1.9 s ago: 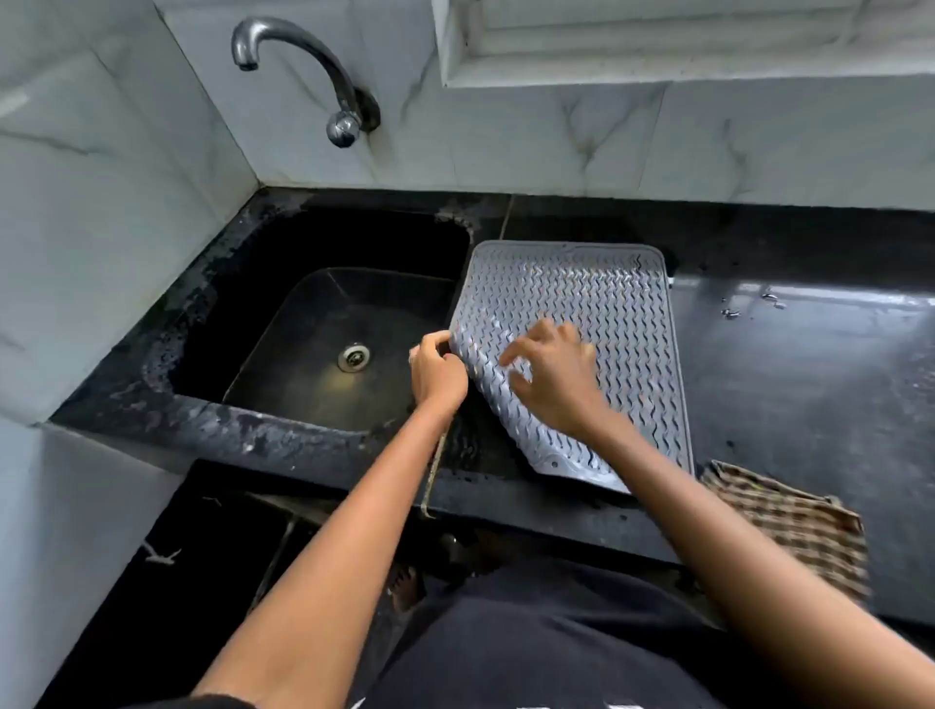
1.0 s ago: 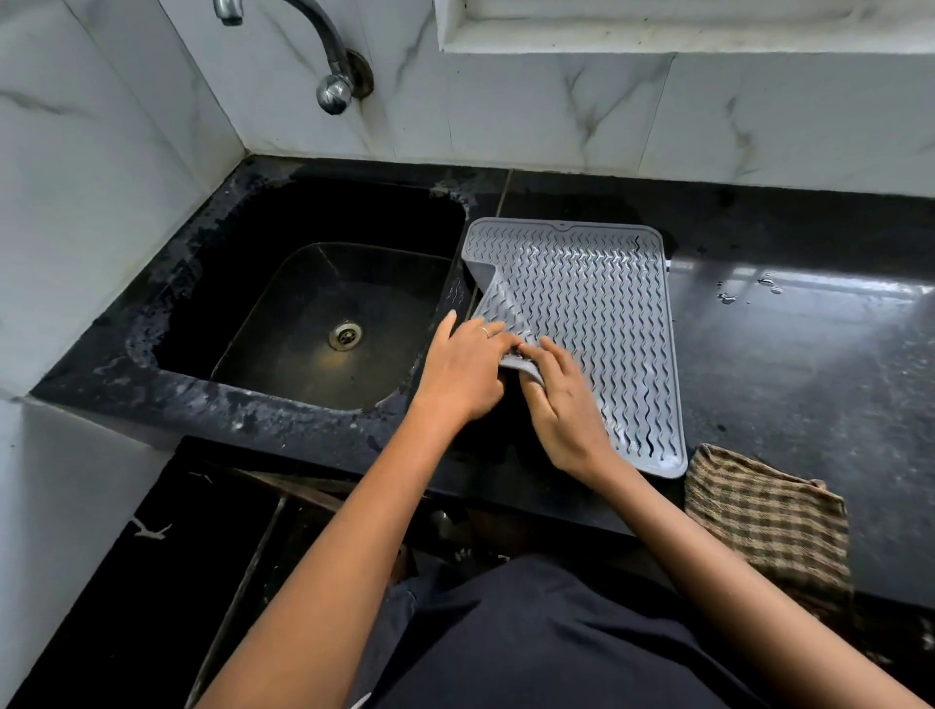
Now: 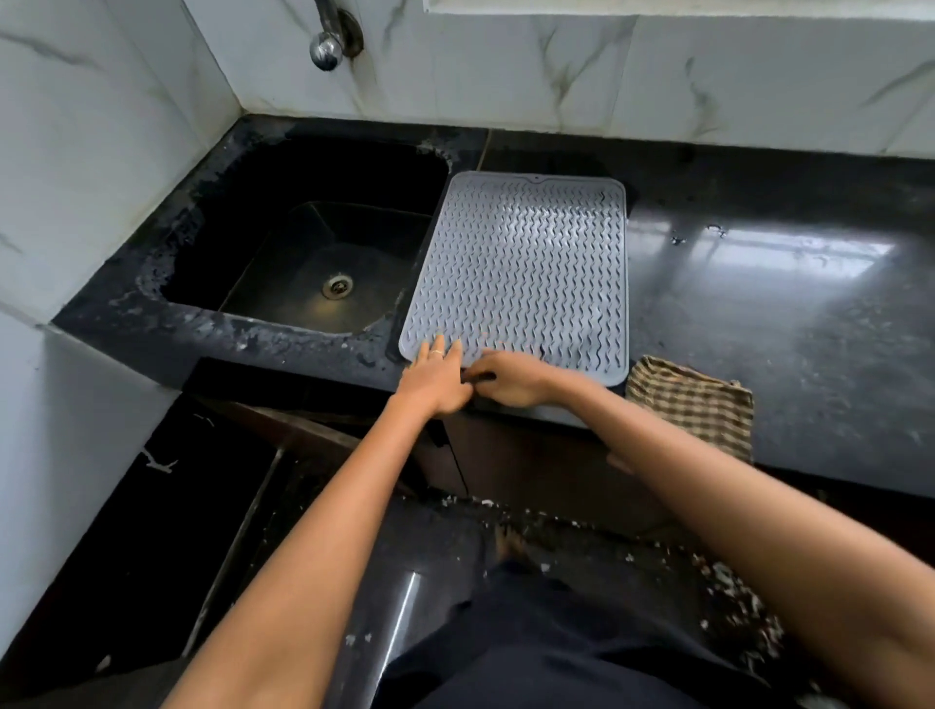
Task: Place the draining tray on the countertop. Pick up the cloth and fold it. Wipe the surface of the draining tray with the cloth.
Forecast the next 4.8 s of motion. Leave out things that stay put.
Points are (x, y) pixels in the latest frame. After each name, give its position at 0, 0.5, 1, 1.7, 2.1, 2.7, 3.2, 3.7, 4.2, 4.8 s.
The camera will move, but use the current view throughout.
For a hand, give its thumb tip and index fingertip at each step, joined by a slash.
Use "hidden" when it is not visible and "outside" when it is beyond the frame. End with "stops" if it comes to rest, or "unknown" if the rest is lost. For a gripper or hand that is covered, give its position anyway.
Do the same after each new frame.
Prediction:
brown checkered cloth: (691, 412) (691, 412) (685, 433) (623, 355) (597, 354) (567, 340) (594, 324) (619, 168) (585, 183) (546, 190)
left hand: (469, 383)/(453, 335) (580, 394)/(583, 382) (678, 423)/(627, 407) (604, 346)/(556, 321) (576, 356)/(553, 330) (543, 310)/(565, 319) (561, 268)/(580, 298) (550, 220)/(533, 192) stops
right hand: (479, 385)/(465, 384) (649, 370)/(629, 357) (701, 425)/(730, 410) (659, 340)/(640, 291) (630, 337)/(615, 314) (555, 359)/(548, 289) (588, 333)/(578, 314) (627, 166)/(627, 136) (577, 184)/(558, 165) (553, 189)/(533, 176)

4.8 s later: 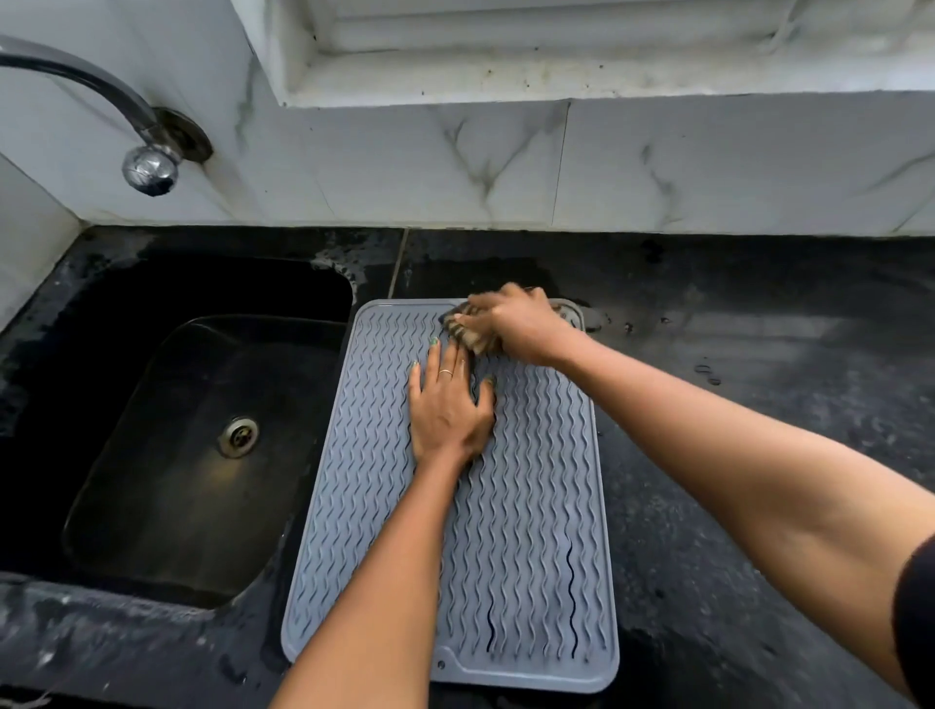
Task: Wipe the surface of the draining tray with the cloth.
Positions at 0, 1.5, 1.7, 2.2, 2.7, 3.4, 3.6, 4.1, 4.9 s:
brown checkered cloth: (479, 326) (635, 289) (568, 319) (574, 407) (662, 340) (573, 319) (581, 349) (560, 323) (567, 321)
left hand: (483, 374)/(455, 333) (548, 338)/(555, 308) (532, 326)/(538, 300) (540, 320)/(548, 298) (553, 349)/(547, 352) (545, 332)/(541, 302) (549, 332)/(552, 318) (537, 317)/(532, 302) (531, 319)/(539, 301)
right hand: (487, 328)/(459, 310) (670, 314)/(653, 262) (571, 338)/(558, 296) (586, 408)/(559, 392) (657, 338)/(641, 325) (577, 315)/(572, 310) (593, 349)/(587, 342) (564, 352)/(556, 304) (573, 344)/(570, 312)

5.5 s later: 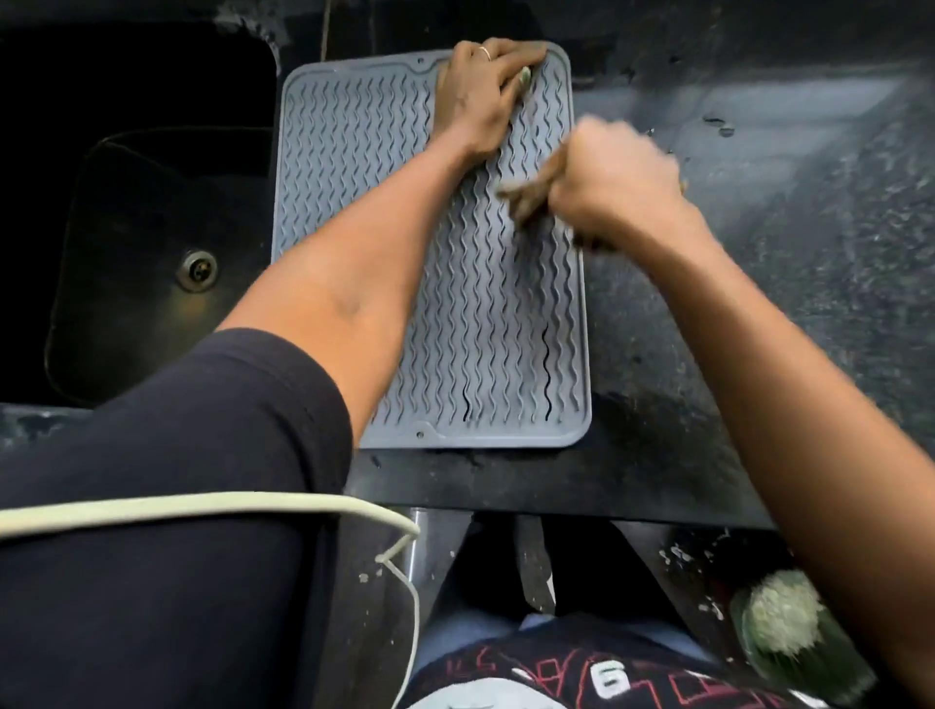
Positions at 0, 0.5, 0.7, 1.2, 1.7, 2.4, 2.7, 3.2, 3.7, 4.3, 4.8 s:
brown checkered cloth: (562, 202) (522, 290) (525, 355) (515, 223) (519, 229) (522, 287) (490, 281) (494, 361) (461, 90) (462, 234) (464, 84)
left hand: (535, 77)/(541, 51) (488, 130)/(498, 84) (495, 142)/(496, 87) (483, 213)/(462, 139) (471, 233)/(476, 195) (449, 224)/(452, 177) (420, 225)/(416, 175) (418, 205)/(419, 163) (415, 103)/(417, 52) stops
right hand: (550, 180)/(555, 165) (546, 323)/(512, 262) (553, 371)/(507, 337) (535, 261)/(503, 226) (556, 247)/(530, 223) (552, 301)/(513, 258) (475, 309)/(442, 292) (525, 375)/(460, 352) (468, 120)/(464, 71) (473, 232)/(463, 227) (480, 103)/(461, 81)

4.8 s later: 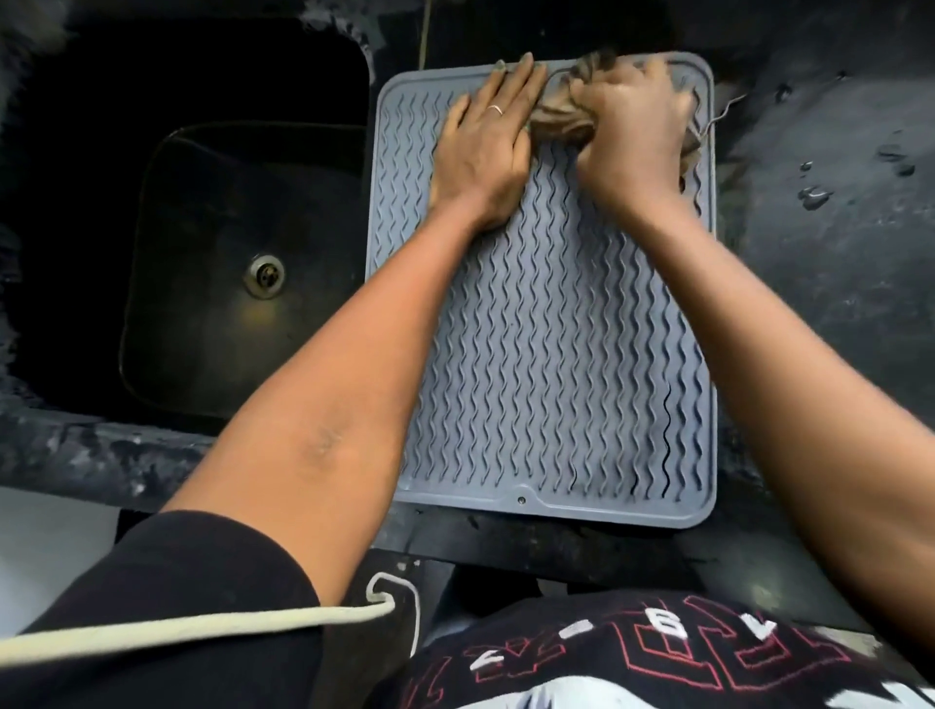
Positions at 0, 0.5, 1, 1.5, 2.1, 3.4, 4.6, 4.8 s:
brown checkered cloth: (587, 107) (623, 107) (572, 364) (553, 201) (592, 299) (504, 57) (504, 295) (490, 366)
left hand: (521, 125)/(532, 60) (526, 124)/(533, 58) (520, 128)/(522, 101) (505, 181)/(494, 168) (513, 204)/(511, 150) (475, 102)/(477, 46) (471, 103)/(473, 42) (480, 112)/(473, 47)
right hand: (606, 130)/(582, 101) (636, 121)/(614, 93) (579, 376)/(547, 343) (588, 199)/(571, 220) (632, 321)/(598, 288) (531, 87)/(510, 28) (519, 311)/(483, 274) (501, 362)/(477, 346)

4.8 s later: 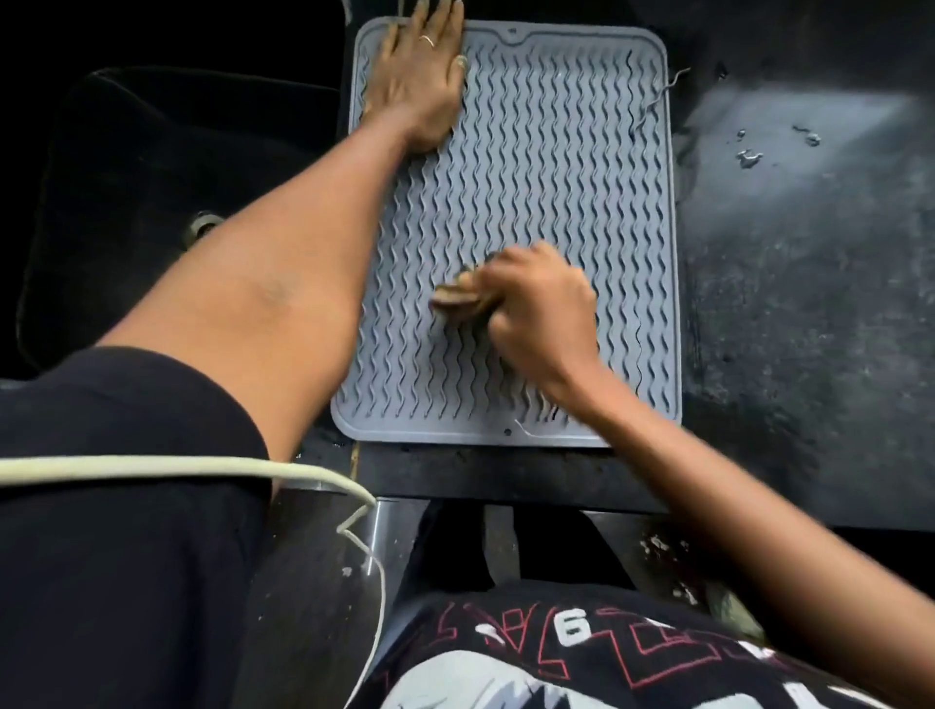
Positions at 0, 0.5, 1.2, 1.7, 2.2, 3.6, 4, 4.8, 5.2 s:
brown checkered cloth: (479, 295) (489, 295) (487, 390) (544, 247) (469, 66) (458, 137) (435, 373) (518, 316) (525, 253)
left hand: (461, 60)/outside (444, 143)/(438, 82) (441, 182)/(428, 122) (438, 110)/(432, 82) (413, 54)/(423, 14) (405, 87)/(397, 37) (411, 100)/(400, 48) (408, 135)/(394, 84) (412, 134)/(400, 84)
right hand: (490, 290)/(466, 276) (503, 314)/(473, 289) (504, 400)/(480, 387) (552, 260)/(523, 204) (457, 58)/(452, 31) (457, 141)/(432, 126) (435, 354)/(411, 356) (536, 317)/(490, 295) (508, 261)/(513, 212)

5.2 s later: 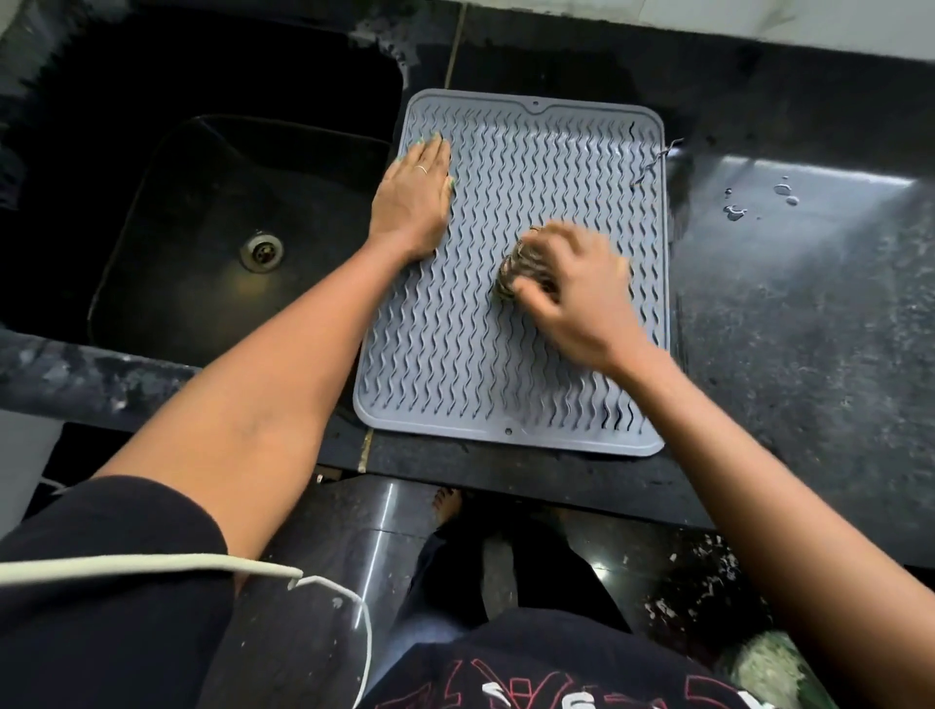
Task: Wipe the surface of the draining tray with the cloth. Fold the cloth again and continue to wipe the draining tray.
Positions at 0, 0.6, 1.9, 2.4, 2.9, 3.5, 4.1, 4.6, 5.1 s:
brown checkered cloth: (533, 272) (506, 126) (418, 235) (445, 152) (390, 316) (387, 440) (431, 436) (565, 295) (540, 259)
left hand: (447, 175)/(441, 137) (430, 102)/(430, 97) (441, 77)/(428, 67) (427, 104)/(428, 110) (428, 117)/(435, 106) (445, 171)/(438, 124) (441, 179)/(441, 135) (535, 236)/(545, 258) (543, 158)/(535, 190)
right hand: (518, 276)/(525, 239) (507, 127)/(508, 80) (417, 232)/(396, 221) (409, 154)/(419, 144) (366, 316)/(384, 313) (381, 451)/(386, 443) (438, 455)/(419, 434) (572, 242)/(590, 213) (606, 263)/(619, 254)

